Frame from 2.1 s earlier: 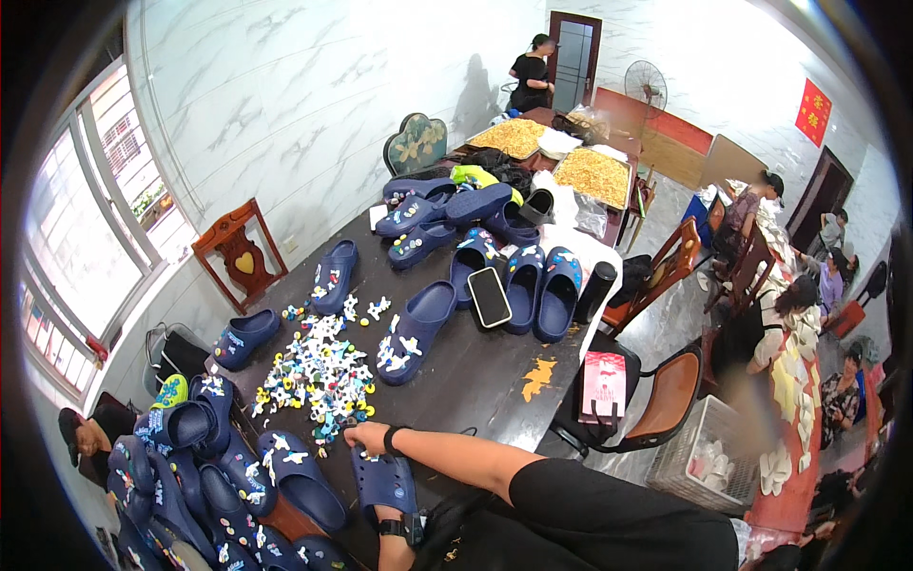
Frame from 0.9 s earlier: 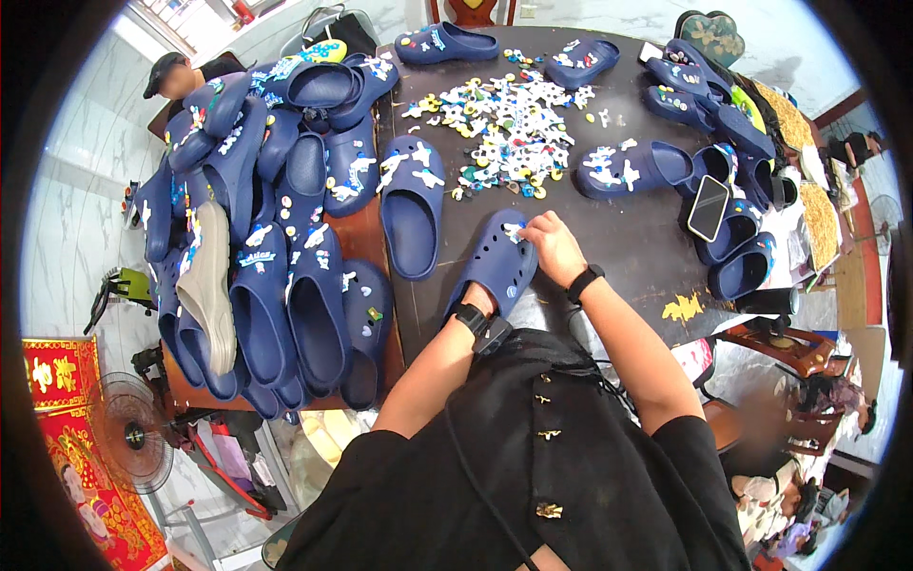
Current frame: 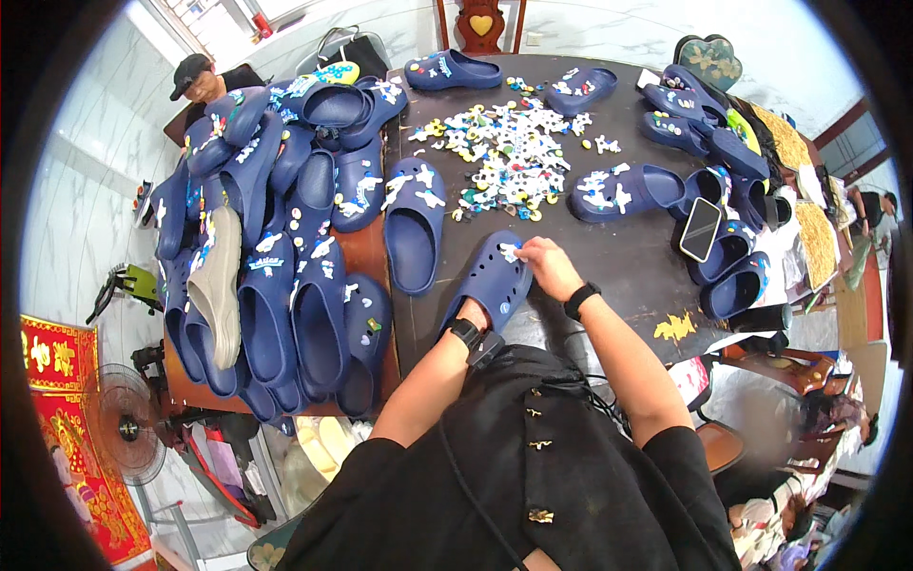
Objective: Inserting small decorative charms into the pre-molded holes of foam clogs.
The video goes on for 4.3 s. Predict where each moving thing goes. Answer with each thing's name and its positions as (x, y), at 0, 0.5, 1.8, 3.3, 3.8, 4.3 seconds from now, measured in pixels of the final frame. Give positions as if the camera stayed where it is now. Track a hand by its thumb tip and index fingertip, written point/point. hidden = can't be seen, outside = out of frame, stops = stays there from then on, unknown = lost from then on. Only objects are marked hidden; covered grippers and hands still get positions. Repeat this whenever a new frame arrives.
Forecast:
round yellow charm: hidden (534, 217) (512, 294) (505, 293) (509, 295) (513, 297)
left hand: (524, 280)/(527, 273) (513, 280)/(518, 264) (492, 275)/(508, 272) (492, 286)/(500, 273) (482, 305)/(493, 287) (475, 296)/(489, 281)
right hand: (530, 262)/(521, 255) (536, 228)/(536, 212) (512, 294)/(521, 292) (504, 293)/(519, 287) (517, 298)/(530, 295) (543, 233)/(543, 221)

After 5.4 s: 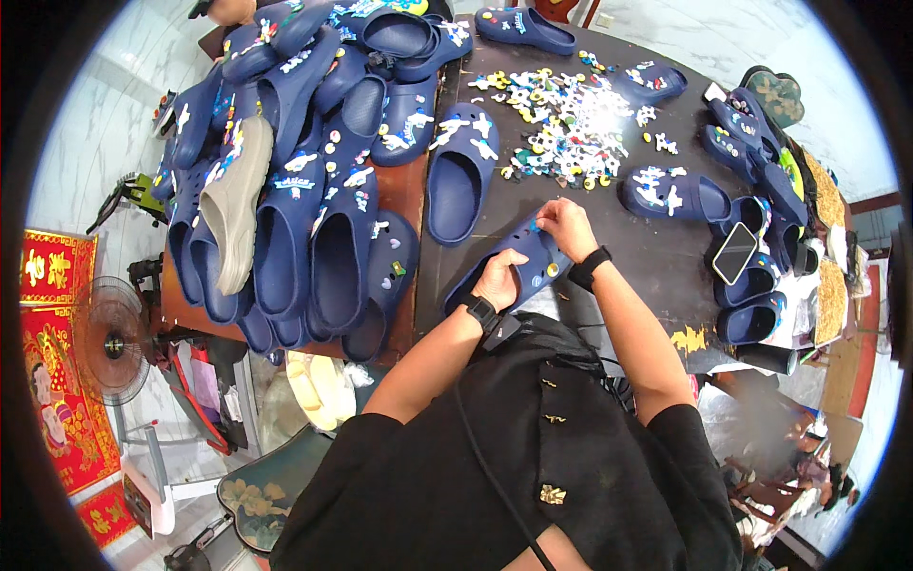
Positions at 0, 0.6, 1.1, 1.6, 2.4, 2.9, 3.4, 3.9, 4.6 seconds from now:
navy foam clog: (522, 263) (521, 259) (509, 267) (515, 265) (517, 252) (504, 255) (502, 248) (509, 254) (512, 253)
left hand: (523, 257)/(539, 238) (523, 258)/(537, 245) (511, 258)/(523, 245) (511, 258)/(524, 238) (492, 251)/(504, 239) (493, 242)/(510, 230) (487, 245)/(503, 242) (492, 244)/(510, 243) (493, 254)/(509, 238)
right hand: (539, 224)/(542, 219) (543, 219)/(542, 214) (530, 219)/(528, 216) (514, 245)/(522, 241) (500, 244)/(504, 239) (504, 231)/(507, 227) (509, 232)/(512, 232) (511, 237)/(515, 236) (506, 243)/(511, 242)

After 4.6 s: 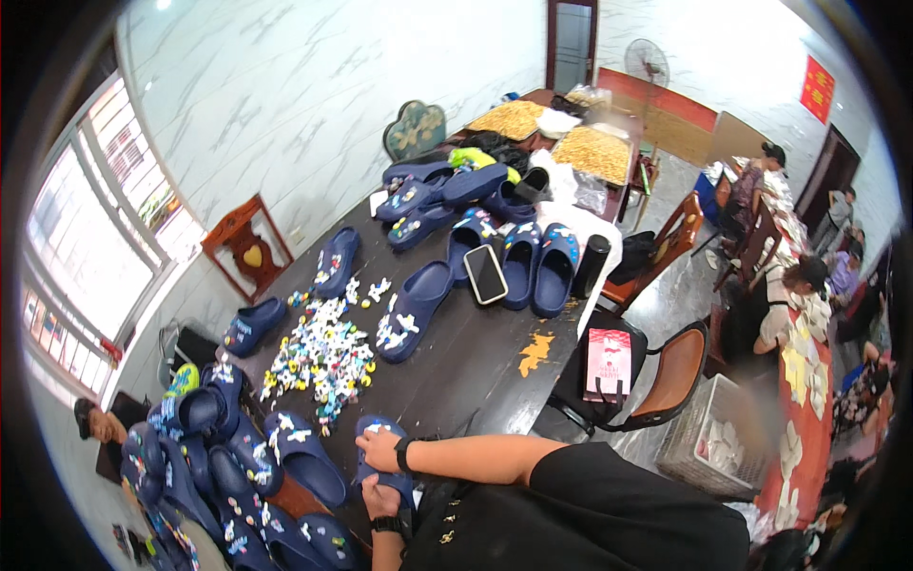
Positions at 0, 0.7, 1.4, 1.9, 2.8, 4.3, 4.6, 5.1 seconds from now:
navy foam clog: (385, 464) (381, 453) (376, 436) (390, 444) (375, 474) (337, 459) (338, 460) (347, 456)
white cartoon charm: (375, 427) (374, 427) (367, 417) (386, 417) (363, 447) (349, 408) (358, 401) (351, 405)
blue flower charm: hidden hidden hidden hidden (353, 467) (342, 426) (351, 417) (341, 424)
left hand: (374, 478)/(375, 458) (377, 478)/(354, 454) (374, 464)/(357, 446) (390, 469)/(365, 449) (356, 499)/(361, 480) (347, 462)/(338, 454) (362, 456)/(342, 448) (382, 457)/(366, 442)
right hand: (375, 463)/(378, 459) (420, 403)/(404, 389) (514, 412)/(513, 404) (509, 408)/(510, 405) (459, 390)/(450, 382) (365, 440)/(356, 435) (359, 448)/(351, 443) (368, 441)/(382, 431)

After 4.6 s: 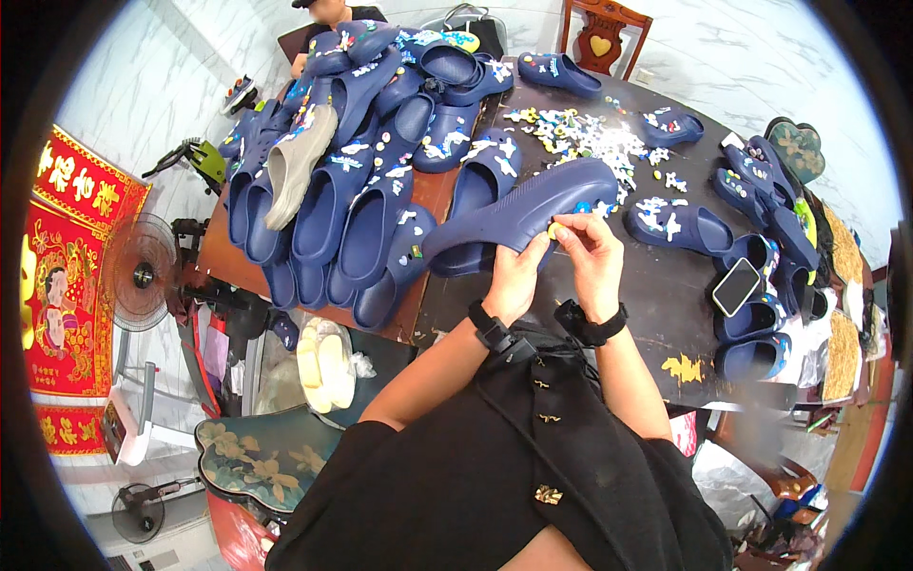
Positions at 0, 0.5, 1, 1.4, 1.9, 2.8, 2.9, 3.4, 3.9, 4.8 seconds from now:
navy foam clog: (525, 214) (534, 221) (545, 216) (541, 195) (568, 190) (781, 303) (786, 305) (772, 288) stops
white cartoon charm: (603, 208) (593, 204) (584, 199) (549, 141) (576, 142) hidden hidden hidden hidden hidden
round yellow charm: hidden hidden (569, 244) (566, 198) (594, 197) hidden hidden hidden hidden hidden
blue flower charm: (582, 208) (566, 201) (551, 194) (519, 156) (546, 158) hidden hidden hidden hidden hidden
small pale yellow charm: (553, 230) (570, 241) (522, 212) (504, 185) (531, 186) hidden hidden hidden hidden hidden
smartphone in pale case: (735, 287) (735, 287) (735, 287) (735, 287) (735, 287) (735, 287) (735, 287) (736, 285) (732, 285) (734, 257)
left hand: (546, 237)/(541, 213) (555, 258)/(559, 235) (509, 223)/(526, 214) (505, 206)/(522, 191) (535, 212)/(563, 204) (443, 270)/(451, 264) (449, 267)/(457, 262) (448, 276)/(454, 270) (451, 283)/(457, 276) (457, 276)/(463, 270)
right hand: (558, 231)/(560, 220) (569, 237)/(587, 247) (637, 235)/(646, 245) (566, 292)/(580, 245) (568, 279)/(586, 238) (775, 315)/(771, 316) (783, 309)/(782, 316) (735, 300)/(748, 312) (721, 296)/(731, 308) (727, 267)/(735, 264)

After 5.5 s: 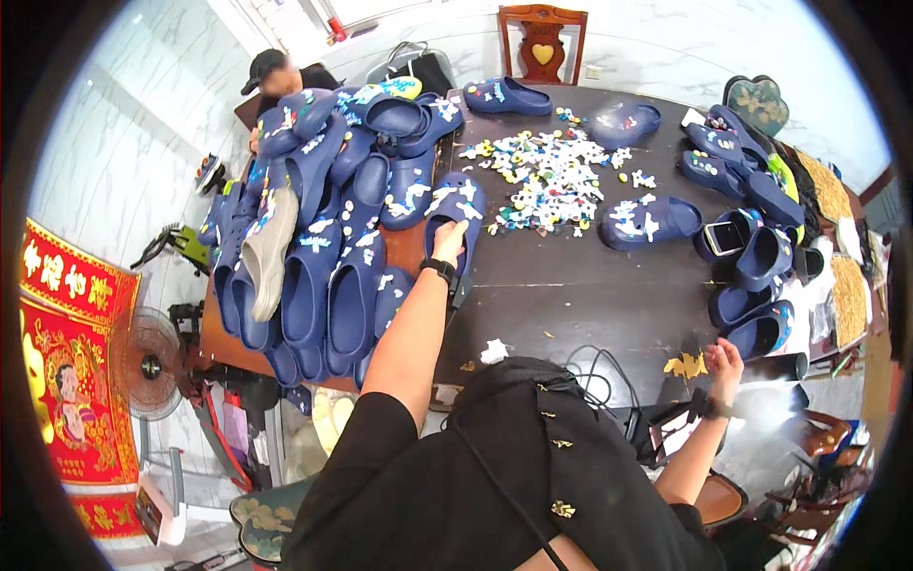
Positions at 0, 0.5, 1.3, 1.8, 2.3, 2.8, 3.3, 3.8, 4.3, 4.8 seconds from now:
navy clog with white charms: (454, 226) (483, 196) (572, 179) (694, 163) (668, 160) stops
navy clog with mixed charms: (355, 295) (355, 295) (355, 295) (355, 295) (355, 295) (361, 300) (430, 300) (449, 270) (515, 277) (514, 266)
white and blue cartoon charm: hidden hidden hidden hidden hidden hidden (451, 250) (487, 217) (566, 232) (543, 203)
blue flower charm: hidden hidden hidden hidden hidden hidden hidden (438, 241) (512, 244) (490, 230)
left hand: (465, 223)/(463, 227) (467, 190)/(472, 186) (515, 236)/(530, 224) (409, 347)/(415, 336) (345, 355)/(338, 343) (352, 343)/(342, 335) (407, 352)/(396, 332) (427, 356)/(400, 319) (478, 361)/(463, 309) (482, 359)/(469, 307)
right hand: (718, 344)/(717, 337) (697, 340)/(700, 327) (615, 224)/(618, 199) (704, 166)/(714, 163) (698, 182)/(701, 175) (695, 264)/(693, 257) (667, 275)/(663, 270) (644, 283)/(639, 278) (555, 263)/(568, 270) (554, 259)/(555, 254)

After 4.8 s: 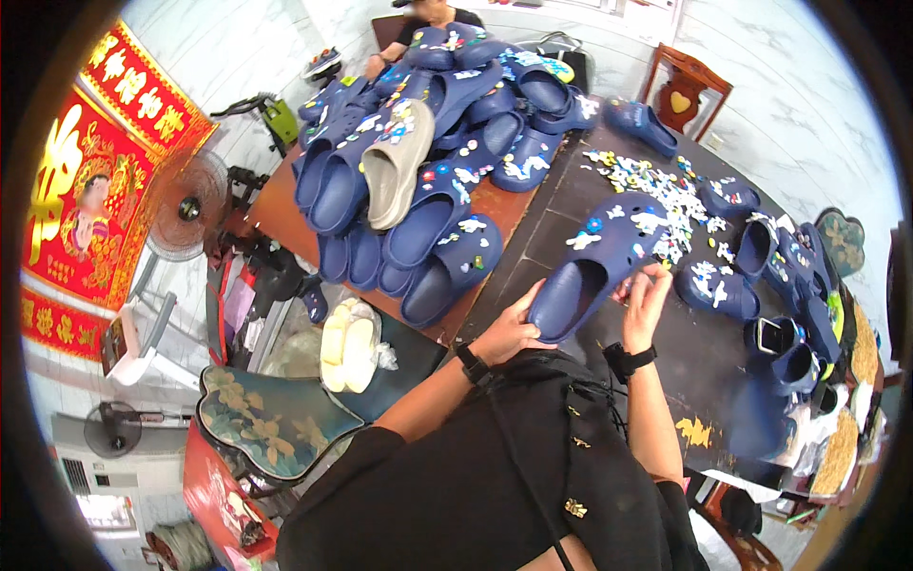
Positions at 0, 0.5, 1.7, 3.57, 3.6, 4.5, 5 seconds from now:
navy clog with mixed charms: (599, 266) (600, 274) (590, 294) (568, 308) (568, 309) (566, 309) (558, 302)
white and blue cartoon charm: (649, 223) (648, 250) (647, 282) (655, 276) stops
blue flower charm: (595, 224) (602, 241) (610, 270) (592, 284) (592, 285) (592, 282) (621, 274)
left hand: (538, 334)/(544, 283) (530, 334)/(539, 282) (520, 340)/(542, 295) (505, 337)/(518, 300) (506, 337)/(518, 300) (498, 334)/(515, 298) (497, 331)/(514, 293)
right hand: (640, 273)/(643, 270) (644, 270)/(646, 278) (642, 278)/(658, 282) (624, 281)/(632, 278) (627, 280)/(635, 275) (584, 295)/(589, 290) (619, 273)/(625, 276)

